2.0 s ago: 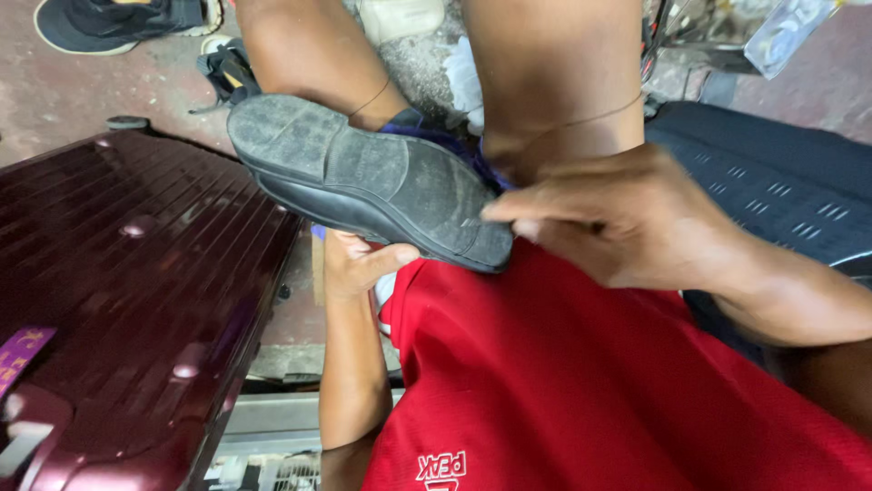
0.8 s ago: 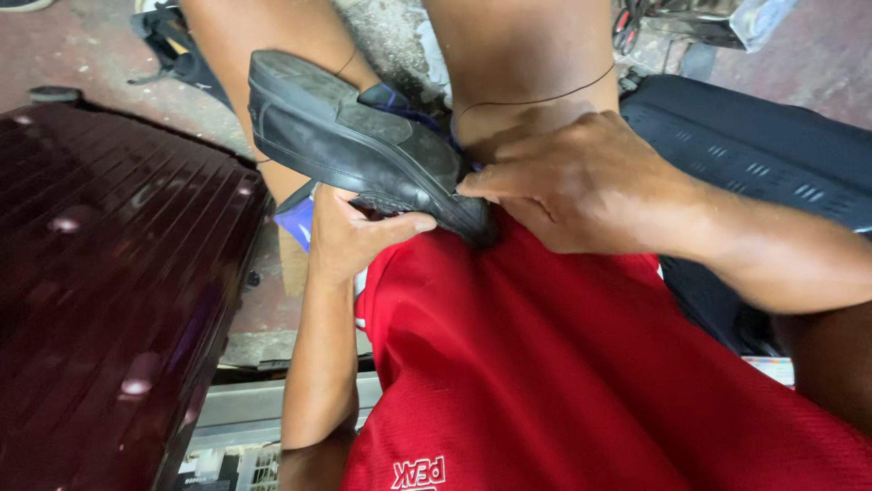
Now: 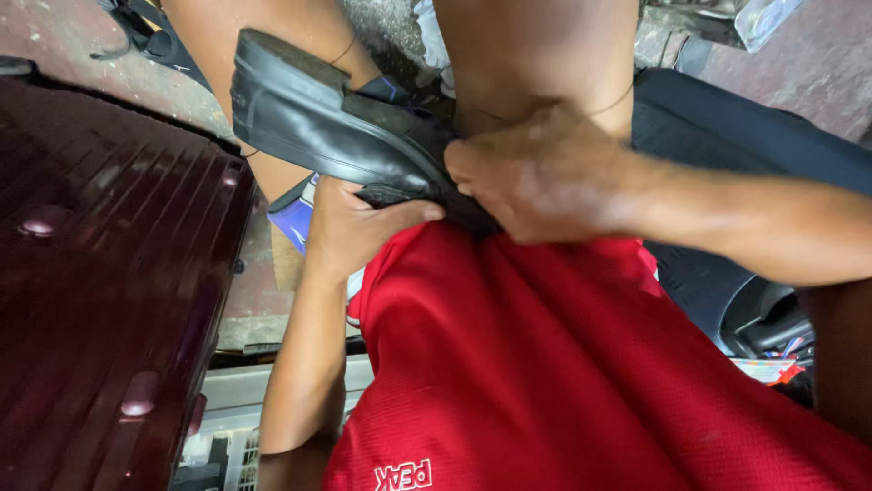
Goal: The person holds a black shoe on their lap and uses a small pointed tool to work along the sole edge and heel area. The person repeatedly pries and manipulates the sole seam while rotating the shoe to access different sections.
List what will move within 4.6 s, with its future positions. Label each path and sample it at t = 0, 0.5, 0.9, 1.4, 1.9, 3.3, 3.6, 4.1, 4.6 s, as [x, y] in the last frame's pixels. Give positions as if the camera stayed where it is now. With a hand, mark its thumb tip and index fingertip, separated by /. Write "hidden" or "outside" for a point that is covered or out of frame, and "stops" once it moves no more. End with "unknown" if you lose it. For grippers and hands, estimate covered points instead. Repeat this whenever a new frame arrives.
black leather shoe: [352, 134] [360, 149] [364, 148] [378, 143] [397, 160] [396, 164] [380, 155] [390, 135] [383, 136]
awl with yellowish handle: [484, 179] [506, 171] [522, 163] [539, 142] [530, 163] [535, 160] [528, 160] [549, 132] [545, 141]
thin black thread: [497, 117] [343, 118] [208, 119] [221, 133] [245, 136] hidden [233, 141] [226, 140] [220, 139]
left hand: [436, 213]/[419, 189] [224, 205]/[208, 193] [294, 179]/[279, 174] [331, 169]/[322, 168] [375, 185]/[383, 171] [346, 189]/[338, 181] [296, 180]/[295, 174] [266, 159]/[227, 120] [247, 190]/[255, 184]
right hand: [465, 184]/[474, 175] [480, 189]/[471, 174] [504, 180]/[475, 167] [524, 157]/[498, 149] [514, 183]/[490, 178] [513, 184]/[497, 175] [501, 189]/[490, 174] [518, 158]/[506, 145] [519, 162]/[502, 149]

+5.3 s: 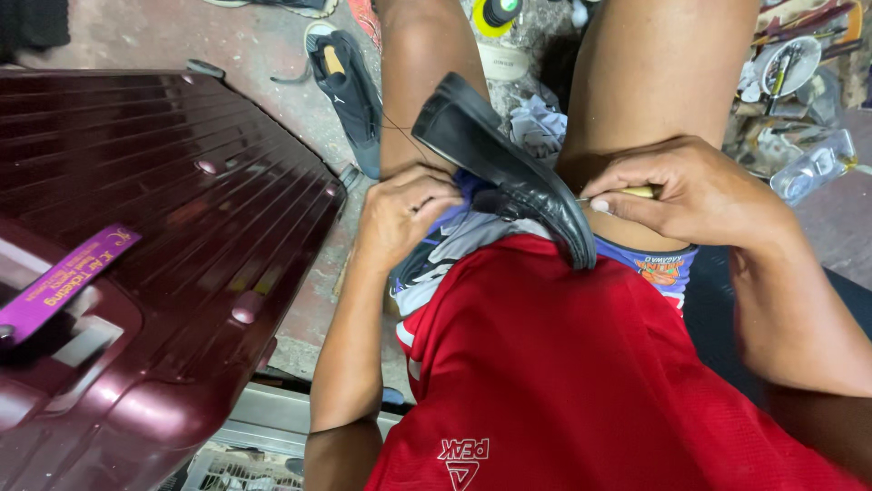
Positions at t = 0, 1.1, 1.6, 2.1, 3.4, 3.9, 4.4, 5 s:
black leather shoe: [507, 164] [498, 167] [497, 171] [499, 165] [515, 160] [521, 138] [497, 144] [494, 150]
awl with yellowish handle: [632, 192] [623, 208] [579, 219] [581, 218] [681, 201] [635, 220] [621, 232] [602, 230]
thin black thread: [398, 130] [395, 156] [616, 178] [616, 179] [626, 180] [629, 174] [653, 175] [624, 174]
left hand: [453, 202]/[452, 195] [491, 193]/[501, 186] [493, 196]/[499, 187] [494, 191]/[508, 191] [464, 165]/[472, 155] [625, 194]/[620, 187] [530, 209]/[546, 149] [587, 266]/[596, 137]
right hand: [606, 206]/[590, 194] [601, 215]/[590, 205] [590, 231]/[582, 216] [587, 227]/[586, 213] [669, 220]/[712, 203] [638, 238]/[663, 210] [604, 247]/[602, 241] [717, 176]/[728, 177]

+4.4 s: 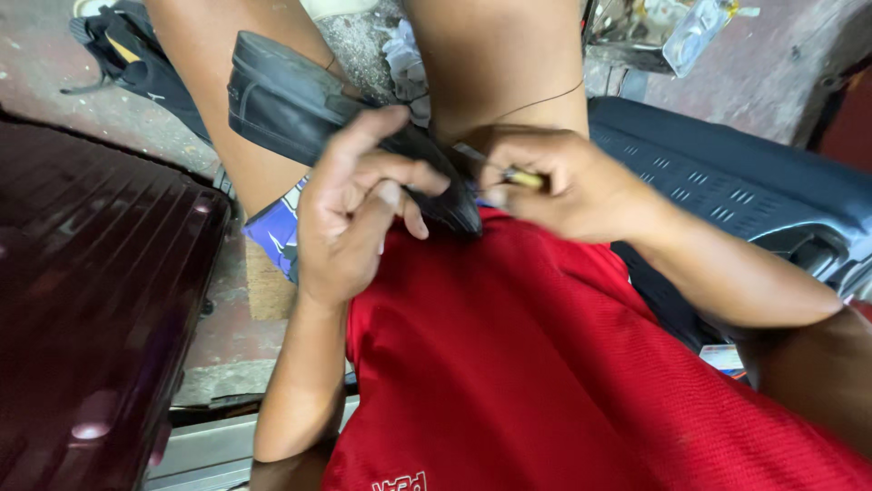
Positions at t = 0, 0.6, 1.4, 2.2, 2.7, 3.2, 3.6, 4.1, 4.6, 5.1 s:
black leather shoe: [334, 123] [342, 125] [304, 124] [335, 145] [341, 137] [347, 126] [333, 146] [339, 155] [332, 147] [345, 165]
awl with yellowish handle: [515, 176] [493, 181] [466, 188] [467, 176] [469, 162] [474, 150] [466, 168] [460, 166] [455, 164] [519, 122]
thin black thread: [525, 108] [506, 104] [488, 71] [546, 93] [575, 111] [602, 108] [595, 111] [595, 103] [600, 108] [563, 135]
left hand: [398, 189]/[392, 113] [487, 226]/[443, 84] [434, 213]/[412, 144] [352, 188]/[350, 183] [184, 190]/[189, 244] [355, 171]/[356, 152] [356, 186]/[352, 188] [359, 190]/[339, 199] [340, 187]/[331, 200] [361, 211]/[359, 194]
right hand: [502, 197]/[498, 192] [605, 78]/[616, 76] [477, 210]/[420, 151] [418, 232]/[414, 163] [430, 204]/[425, 152] [438, 196]/[432, 142] [431, 212]/[423, 156] [499, 220]/[486, 103] [424, 215]/[437, 159] [481, 136]/[492, 143]

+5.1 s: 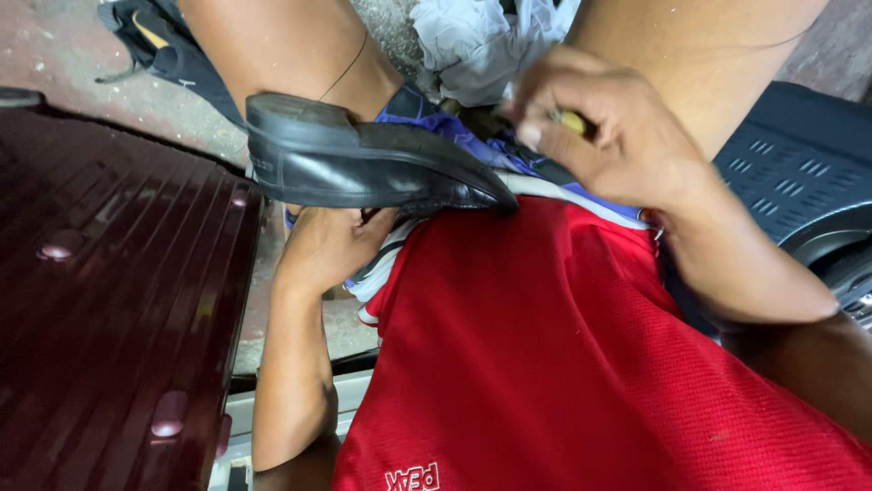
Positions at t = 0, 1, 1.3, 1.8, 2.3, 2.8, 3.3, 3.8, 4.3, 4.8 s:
black leather shoe: [373, 161] [360, 174] [366, 155] [312, 196] [326, 213] [331, 212] [347, 186] [325, 148] [322, 141] [308, 140]
awl with yellowish handle: [564, 120] [424, 99] [456, 92] [460, 185] [464, 299] [468, 305] [462, 237] hidden hidden hidden
left hand: [392, 208]/[389, 189] [371, 222]/[376, 196] [436, 210]/[412, 176] [390, 272]/[368, 224] [410, 293]/[391, 237] [416, 301]/[393, 231] [422, 259]/[404, 213] [412, 209]/[387, 174] [411, 201]/[393, 172] [408, 183]/[394, 172]
right hand: [521, 138]/[532, 143] [405, 114]/[437, 137] [438, 103]/[452, 129] [622, 133]/[592, 98] [520, 285]/[471, 288] [526, 301]/[481, 297] [512, 241]/[474, 232] [471, 185]/[437, 177] [473, 191]/[432, 168] [453, 184]/[442, 164]

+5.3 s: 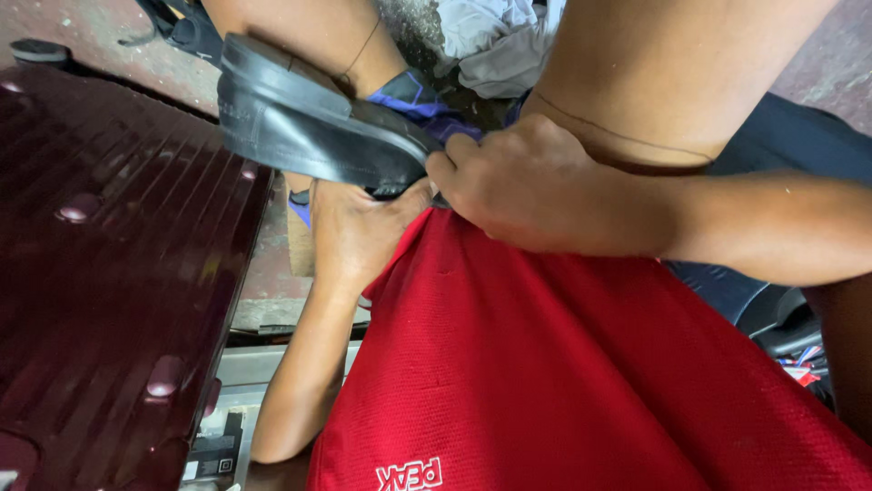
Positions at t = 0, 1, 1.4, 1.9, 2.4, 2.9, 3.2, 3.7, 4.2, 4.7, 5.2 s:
black leather shoe: [338, 131] [345, 155] [338, 167] [346, 161] [333, 169] [335, 171] [341, 167] [342, 163] [362, 148] [350, 141] [356, 141]
awl with yellowish handle: hidden [464, 188] [453, 210] [458, 198] [514, 206] [465, 245] [459, 246] [457, 229] [475, 186] [460, 185] [483, 162]
thin black thread: [620, 135] [620, 135] [620, 135] [620, 135] [620, 135] [620, 135] [620, 135] [620, 135] [620, 135] [620, 135] [514, 110]
left hand: [431, 183]/[416, 162] [416, 205]/[419, 188] [418, 230]/[406, 204] [423, 228]/[414, 204] [413, 253]/[398, 218] [412, 259]/[394, 219] [413, 257]/[400, 215] [428, 248]/[413, 211] [441, 231]/[423, 198] [444, 213]/[425, 193] [412, 212]/[396, 198]
right hand: [471, 186]/[468, 171] [457, 182]/[458, 178] [457, 219]/[475, 202] [464, 218]/[498, 187] [502, 226]/[487, 209] [492, 254]/[465, 240] [503, 250]/[468, 240] [526, 244]/[469, 222] [536, 212]/[474, 188] [499, 213]/[495, 197] [476, 197]/[485, 187]

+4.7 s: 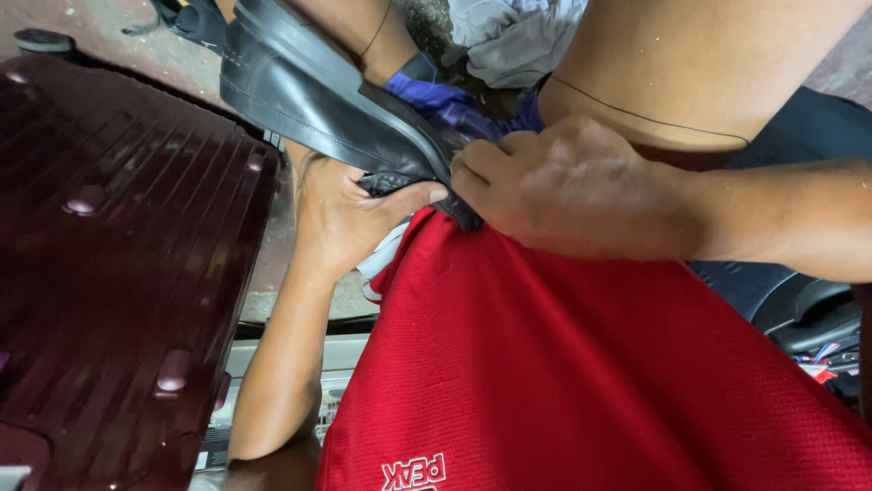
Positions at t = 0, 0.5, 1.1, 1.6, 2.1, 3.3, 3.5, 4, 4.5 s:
black leather shoe: [343, 112] [348, 111] [366, 116] [365, 128] [356, 118] [362, 114] [367, 120] [355, 120] [354, 97]
awl with yellowish handle: [456, 158] [480, 135] [510, 106] [522, 125] [515, 120] [472, 155] [472, 154] [471, 151] [478, 152]
thin black thread: [647, 119] [520, 96] [367, 69] [363, 76] [371, 70] [664, 118] [663, 118] [716, 140] [683, 130]
left hand: [440, 190]/[421, 169] [407, 187]/[391, 174] [363, 156]/[358, 134] [316, 169]/[324, 172] [260, 133]/[285, 148] [384, 151]/[383, 134] [390, 167]/[385, 150] [373, 167]/[371, 144] [432, 198]/[401, 151]
right hand: [496, 188]/[492, 171] [472, 171]/[482, 160] [488, 136]/[473, 131] [495, 151]/[467, 141] [487, 142]/[476, 134] [480, 167]/[483, 156] [512, 171]/[495, 155] [472, 169]/[518, 129] [461, 180]/[517, 142]

